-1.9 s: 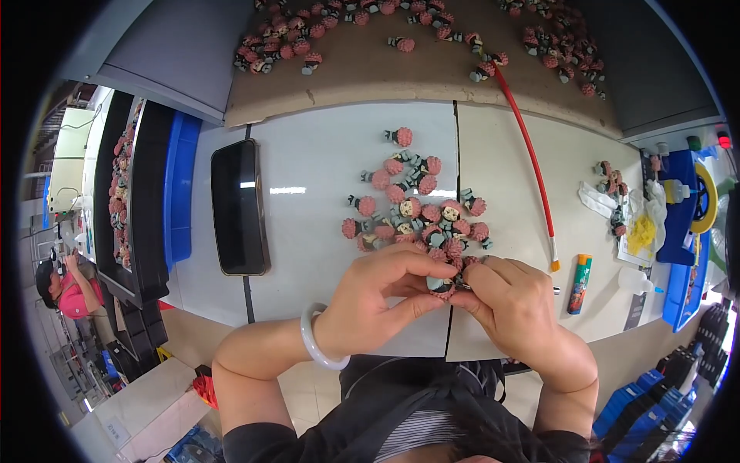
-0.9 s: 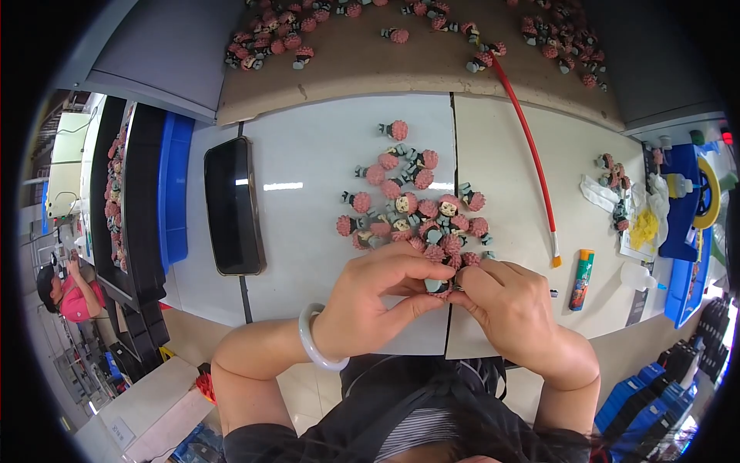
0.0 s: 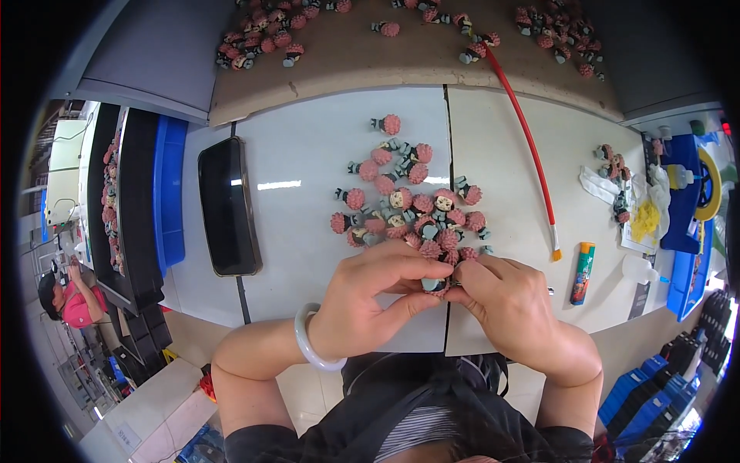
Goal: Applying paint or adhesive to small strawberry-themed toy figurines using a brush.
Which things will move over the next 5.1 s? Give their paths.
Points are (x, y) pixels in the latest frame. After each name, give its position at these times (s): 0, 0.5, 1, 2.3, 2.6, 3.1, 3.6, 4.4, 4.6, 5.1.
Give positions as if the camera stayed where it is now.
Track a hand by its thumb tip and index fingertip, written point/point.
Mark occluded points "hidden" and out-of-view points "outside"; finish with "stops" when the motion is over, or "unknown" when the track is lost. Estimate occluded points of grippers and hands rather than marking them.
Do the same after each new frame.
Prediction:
long red paintbrush: (531, 148) (531, 148) (531, 148) (529, 152) (610, 308) (647, 176) (468, 152) stops
small metal craft knife: (454, 282) (454, 281) (453, 280) (544, 208) (533, 270) (585, 230) (457, 278) (453, 288) stops
left hand: (428, 300)/(441, 266) (429, 299)/(442, 263) (433, 299)/(442, 260) (423, 292)/(435, 251) (426, 299)/(443, 256) (427, 306)/(445, 260) (424, 300)/(435, 254) (436, 314)/(446, 264) stops
right hand: (451, 296)/(476, 289) (453, 295)/(476, 289) (454, 294)/(475, 289) (542, 212)/(554, 197) (548, 277)/(563, 272) (565, 224)/(572, 214) (459, 285)/(467, 273) (448, 299)/(472, 289) stops

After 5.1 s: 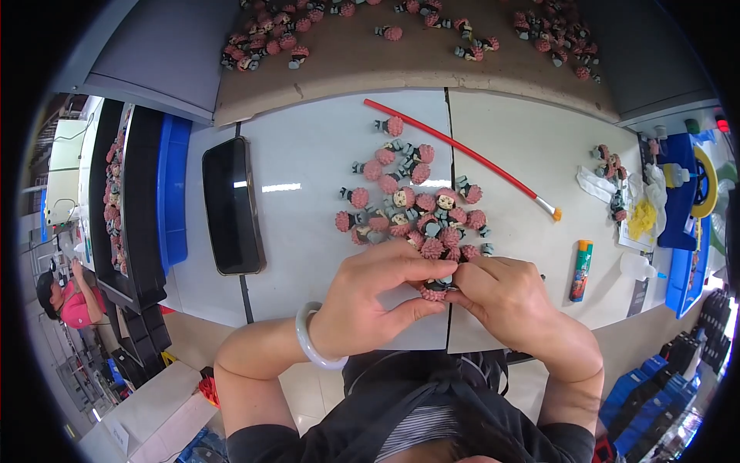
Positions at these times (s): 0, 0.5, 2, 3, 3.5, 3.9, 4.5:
right hand: (449, 299)/(472, 289) (444, 302)/(467, 287) (442, 304)/(470, 292) (440, 315)/(471, 296) (439, 313)/(470, 297) (442, 309)/(470, 296) (444, 309)/(468, 294)

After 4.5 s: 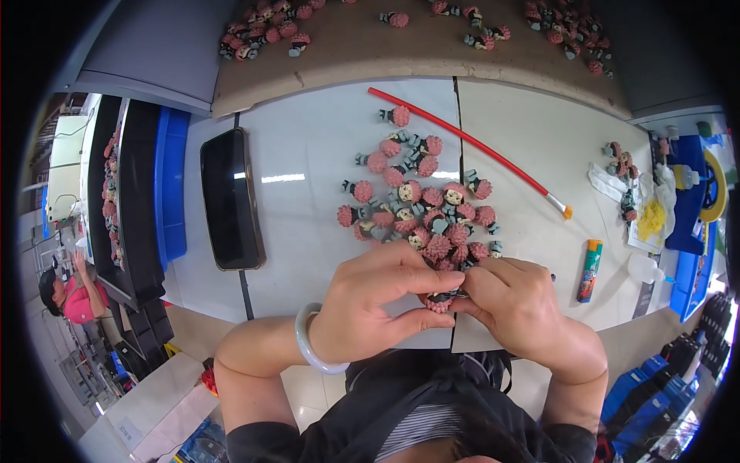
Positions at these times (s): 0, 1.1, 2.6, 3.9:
right hand: (453, 308)/(479, 295) (447, 319)/(481, 292) (448, 310)/(477, 295) (462, 304)/(467, 279)

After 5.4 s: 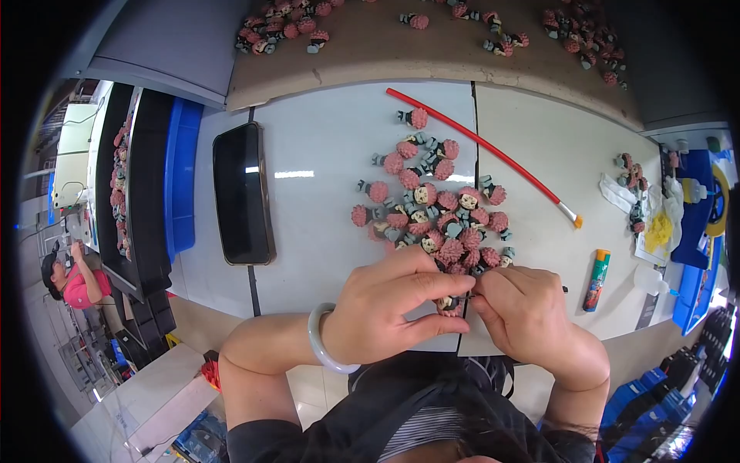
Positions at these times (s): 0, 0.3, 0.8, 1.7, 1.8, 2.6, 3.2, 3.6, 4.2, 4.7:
pink-haired toy figurine: (450, 307) (451, 312) (449, 309) (450, 312) (449, 312) (456, 308) (453, 308) (454, 316) (448, 279) (454, 293)
long red paintbrush: (493, 149) (493, 149) (493, 149) (493, 149) (493, 149) (493, 149) (493, 149) (493, 149) (561, 130) (644, 274)
small metal craft knife: (472, 295) (473, 297) (475, 300) (475, 302) (474, 302) (486, 306) (475, 300) (472, 307) (577, 226) (610, 284)
left hand: (457, 331)/(467, 277) (458, 338)/(472, 288) (455, 337)/(464, 282) (455, 340)/(468, 283) (454, 341)/(465, 284) (456, 340)/(469, 284) (456, 339)/(463, 283) (457, 345)/(470, 291) (454, 312)/(460, 258) (453, 314)/(464, 275)
right hand: (477, 302)/(489, 294) (473, 307)/(489, 305) (474, 307)/(489, 297) (481, 305)/(494, 300) (479, 308)/(492, 301) (467, 316)/(489, 302) (463, 315)/(490, 297) (471, 319)/(492, 304) (570, 221)/(574, 214) (570, 267)/(569, 268)

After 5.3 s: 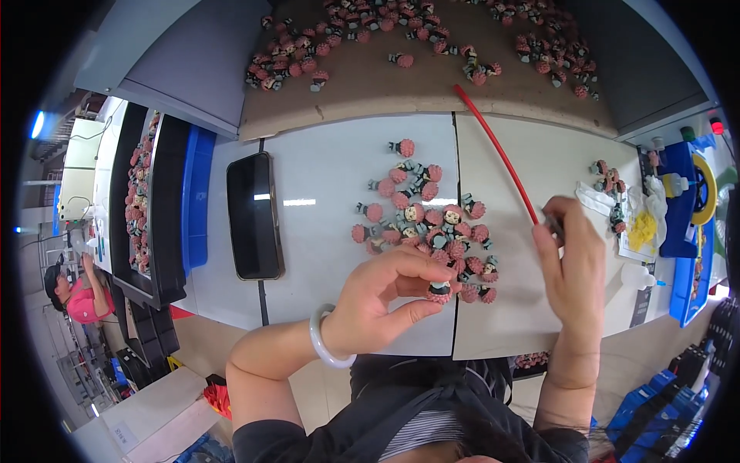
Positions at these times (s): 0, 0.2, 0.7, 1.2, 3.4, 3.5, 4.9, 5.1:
pink-haired toy figurine: (439, 291) (441, 291) (445, 298) (446, 299) (449, 298) (449, 298) (448, 305) (446, 305)
long red paintbrush: (511, 174) (528, 174) stops
small metal craft knife: (555, 229) (475, 285) (465, 294) (462, 295) (470, 297) (470, 297) (473, 303) (470, 303)
left hand: (436, 310)/(441, 277) (435, 310)/(441, 276) (437, 313)/(441, 293) (440, 313)/(438, 297) (440, 317)/(454, 275) (440, 317)/(454, 276) (435, 328)/(454, 288) (438, 325)/(451, 286)
right hand: (545, 228)/(551, 218) (481, 283)/(489, 268) (456, 309)/(476, 292) (459, 308)/(478, 298) (455, 312)/(480, 295) (456, 312)/(480, 295) (453, 325)/(486, 303) (452, 322)/(480, 296)

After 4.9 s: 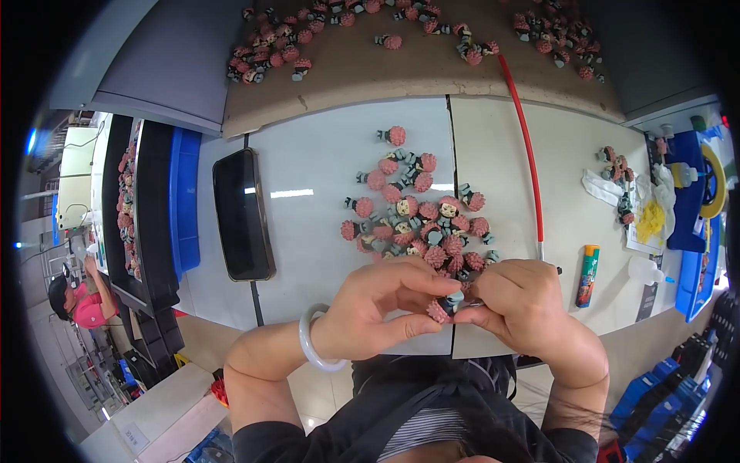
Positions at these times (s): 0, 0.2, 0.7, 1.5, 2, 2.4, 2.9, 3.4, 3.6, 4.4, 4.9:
small metal craft knife: (472, 303) (469, 303) (461, 308) (460, 303) (456, 303) (461, 304) (454, 308) stops
left hand: (431, 331)/(451, 289) (435, 327)/(447, 287) (435, 335)/(445, 291) (439, 329)/(440, 293) (440, 328)/(441, 293) (442, 326)/(444, 287) (440, 333)/(445, 293) (439, 330)/(448, 293) (440, 331)/(447, 290) (442, 342)/(443, 291) (443, 340)/(443, 291)
right hand: (450, 327)/(486, 303) (450, 324)/(480, 295) (445, 329)/(475, 301) (448, 319)/(475, 301) (449, 317)/(472, 302) (446, 325)/(474, 300) (441, 328)/(472, 305) stops

